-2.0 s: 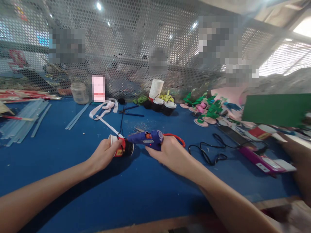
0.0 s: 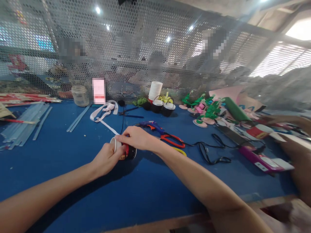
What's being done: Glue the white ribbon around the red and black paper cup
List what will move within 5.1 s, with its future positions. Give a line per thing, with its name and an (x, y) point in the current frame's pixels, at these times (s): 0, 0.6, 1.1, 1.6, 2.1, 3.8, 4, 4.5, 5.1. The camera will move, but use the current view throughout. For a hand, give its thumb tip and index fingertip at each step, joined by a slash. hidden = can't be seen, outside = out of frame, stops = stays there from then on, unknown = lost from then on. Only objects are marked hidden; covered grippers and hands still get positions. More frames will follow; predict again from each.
black yarn: (122, 124) (131, 128) (132, 131) (131, 130) (128, 129) (126, 124) stops
left hand: (125, 146)/(117, 157) (124, 140)/(123, 147) (125, 143)/(124, 150) (126, 146)/(126, 156) (127, 153)/(125, 163) (121, 140)/(122, 143) (122, 140)/(122, 144) (123, 141)/(126, 150) (122, 136)/(125, 144)
right hand: (116, 136)/(124, 145) (130, 123)/(133, 127) (131, 123)/(135, 127) (129, 126)/(133, 131) (127, 132)/(128, 136) (136, 140)/(132, 137) (134, 145)/(138, 146) (139, 138)/(141, 138) (129, 158)/(129, 137)

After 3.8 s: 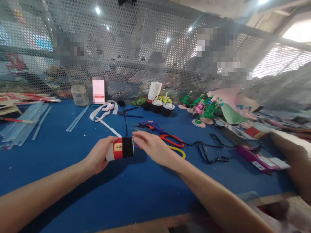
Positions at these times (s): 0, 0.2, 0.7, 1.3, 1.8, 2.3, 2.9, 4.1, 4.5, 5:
red and black paper cup: (121, 148) (121, 148) (122, 148) (121, 147) (124, 152) (125, 154) (124, 152) (119, 141) (122, 145) (122, 148)
left hand: (121, 139)/(121, 142) (121, 139)/(122, 143) (123, 140)/(125, 148) (122, 135)/(124, 143) (128, 147)/(120, 158) (128, 148)/(117, 159) (125, 144)/(117, 158) (115, 129)/(114, 137) (119, 132)/(119, 141) (122, 137)/(120, 151)
right hand: (135, 139)/(132, 136) (134, 144)/(138, 145) (138, 137)/(140, 137) (129, 156)/(129, 136) (124, 161)/(122, 137) (136, 138)/(130, 132) (135, 138)/(146, 157) (131, 161)/(132, 170) (143, 131)/(136, 130) (145, 125)/(140, 133)

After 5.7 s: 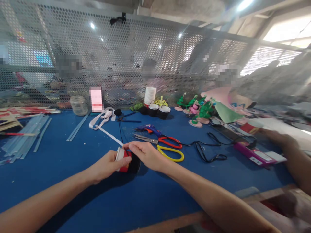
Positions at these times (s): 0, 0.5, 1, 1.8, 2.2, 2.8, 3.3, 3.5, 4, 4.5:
red and black paper cup: (128, 161) (124, 156) (123, 155) (121, 154) (119, 154) (119, 154) (120, 155) stops
blue hot glue gun: (150, 129) (150, 129) (149, 123) (144, 144) (143, 149) (142, 154) (142, 152) (142, 149) (144, 146) (146, 145)
left hand: (131, 157)/(122, 168) (127, 151)/(116, 162) (125, 150)/(115, 162) (123, 145)/(120, 157) (122, 144)/(121, 156) (121, 145)/(121, 155) (122, 145)/(120, 156) (121, 145)/(120, 157) (122, 146)/(115, 158) (122, 148)/(113, 159)
right hand: (130, 145)/(122, 146) (153, 122)/(150, 125) (151, 130)/(152, 125) (145, 154)/(149, 157) (146, 157)/(149, 160) (148, 160)/(151, 164) (148, 159)/(150, 162) (148, 157)/(152, 161) (148, 155)/(152, 159) (148, 154)/(154, 158)

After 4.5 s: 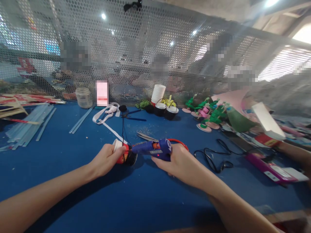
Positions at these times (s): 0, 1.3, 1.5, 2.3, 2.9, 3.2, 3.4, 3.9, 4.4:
blue hot glue gun: (155, 148) (155, 149) (154, 153) (155, 147) (154, 143) (154, 143) (153, 142) (160, 128) (159, 123)
left hand: (126, 146)/(115, 157) (126, 146)/(117, 157) (125, 146)/(119, 158) (126, 147)/(116, 159) (127, 151)/(121, 166) (127, 153)/(123, 167) (127, 154)/(125, 167) stops
right hand: (154, 156)/(160, 161) (156, 159)/(159, 163) (156, 161)/(158, 165) (156, 156)/(161, 161) (154, 153)/(163, 161) (154, 153)/(163, 161) (153, 153)/(159, 160) (157, 133)/(158, 138) (155, 126)/(159, 133)

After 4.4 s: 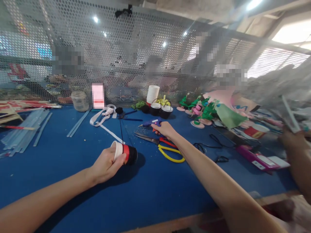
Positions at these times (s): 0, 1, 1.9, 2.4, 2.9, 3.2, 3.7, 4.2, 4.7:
red and black paper cup: (124, 153) (125, 153) (129, 159) (130, 159) (128, 158) (128, 157) (124, 149) (121, 150) (122, 153)
black yarn: (121, 127) (135, 131) (133, 136) (129, 134) (127, 134) (126, 133) (121, 128) stops
left hand: (124, 154)/(122, 166) (124, 146)/(122, 155) (129, 153)/(122, 165) (129, 156)/(121, 168) (126, 156)/(120, 169) (126, 153)/(121, 166) (123, 151)/(121, 160) (122, 140)/(123, 145) (126, 145)/(123, 155)
right hand: (151, 125)/(155, 132) (133, 127)/(136, 132) (130, 132)/(134, 139) (128, 138)/(133, 144) (126, 142)/(131, 147) (126, 139)/(130, 147) (132, 149)/(129, 148) (130, 156)/(130, 133) (142, 135)/(142, 136)

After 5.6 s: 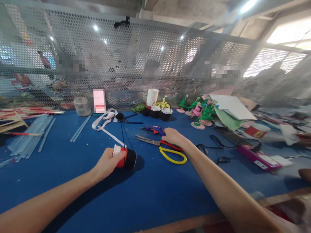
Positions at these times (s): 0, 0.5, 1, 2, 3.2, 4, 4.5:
blue hot glue gun: (156, 130) (159, 113) (157, 125) (149, 148) (149, 150) (152, 142) (152, 141)
right hand: (162, 137)/(162, 137) (163, 127)/(161, 125) (155, 139)/(152, 138) (150, 158)/(152, 159) (152, 158)/(153, 162) (151, 153)/(159, 159) (152, 154)/(160, 159)

